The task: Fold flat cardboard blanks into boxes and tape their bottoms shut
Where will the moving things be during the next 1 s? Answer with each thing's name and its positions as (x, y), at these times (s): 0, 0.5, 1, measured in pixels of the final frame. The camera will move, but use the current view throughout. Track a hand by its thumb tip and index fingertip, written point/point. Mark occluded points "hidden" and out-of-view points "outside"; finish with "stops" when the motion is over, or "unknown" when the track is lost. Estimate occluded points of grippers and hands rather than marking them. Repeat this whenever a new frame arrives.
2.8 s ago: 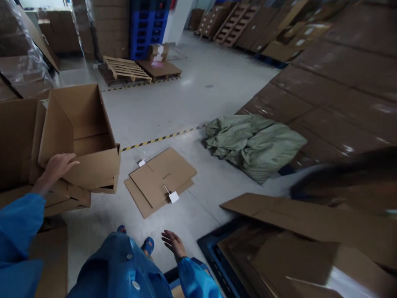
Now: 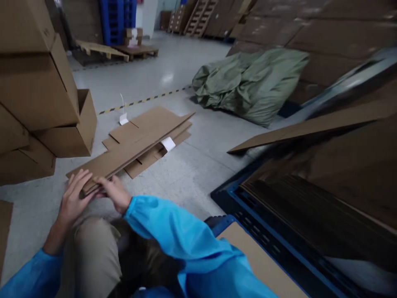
brown cardboard box blank: (131, 150) (67, 195) (38, 238)
left hand: (93, 190)/(89, 177) outside outside
right hand: (93, 178)/(95, 180) (109, 167)/(108, 157) (58, 184)/(57, 170)

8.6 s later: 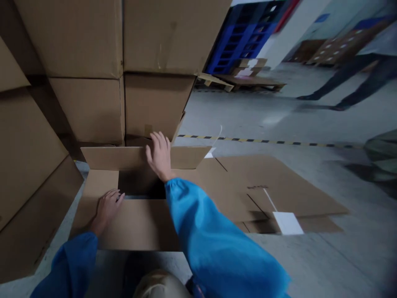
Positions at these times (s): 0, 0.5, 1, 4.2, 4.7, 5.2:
brown cardboard box blank: (141, 200) (138, 209) (141, 217) hidden (155, 226) (160, 247)
blue and orange tape dispenser: hidden hidden hidden outside (206, 225) (174, 199)
left hand: (121, 196)/(121, 195) (121, 197)/(110, 187) (117, 197)/(107, 187) unknown
right hand: (147, 151)/(148, 142) (142, 161)/(145, 162) (143, 189)/(144, 183) outside (184, 228)/(185, 222) unknown

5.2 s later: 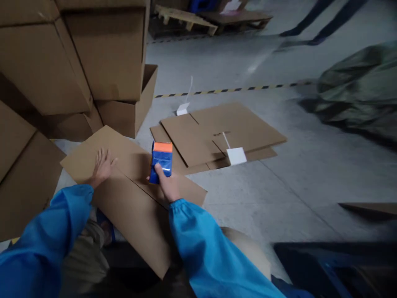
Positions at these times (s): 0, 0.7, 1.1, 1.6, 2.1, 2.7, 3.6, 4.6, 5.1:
brown cardboard box blank: (130, 190) (132, 195) (124, 184) (115, 171) (115, 171) (115, 171) (116, 163) (117, 150) (123, 160)
blue and orange tape dispenser: (132, 150) (97, 131) (96, 142) (95, 149) (95, 145) (108, 155) (106, 155) (135, 182) (136, 180)
left hand: (116, 159)/(109, 150) (120, 170)/(126, 166) unknown

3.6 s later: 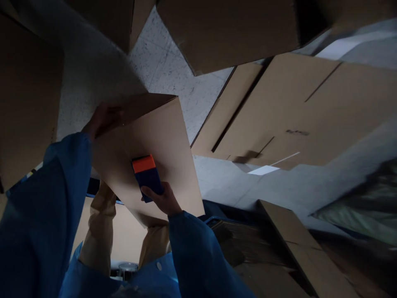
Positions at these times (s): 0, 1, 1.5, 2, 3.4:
brown cardboard box blank: (148, 156) (161, 162) (159, 153) (188, 165) (169, 153)
blue and orange tape dispenser: (147, 176) (167, 209) (168, 203) (182, 225) (178, 205)
left hand: (122, 110)/(118, 105) (157, 120)/(142, 95) (181, 172)/(183, 155) (188, 168)/(188, 146) (189, 205)/(192, 193)
right hand: (139, 188)/(142, 195) (162, 218)/(164, 226) (165, 213)/(165, 205) (181, 236)/(181, 231) (173, 203)/(171, 203)

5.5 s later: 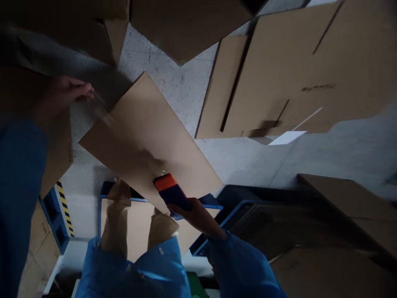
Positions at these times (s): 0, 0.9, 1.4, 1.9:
brown cardboard box blank: (148, 145) (156, 144) (161, 144) hidden
blue and orange tape dispenser: (171, 193) (167, 178) (167, 174) (165, 174)
right hand: (166, 205)/(177, 214) (161, 186)/(167, 191) (162, 182)/(170, 187) (161, 182)/(167, 187)

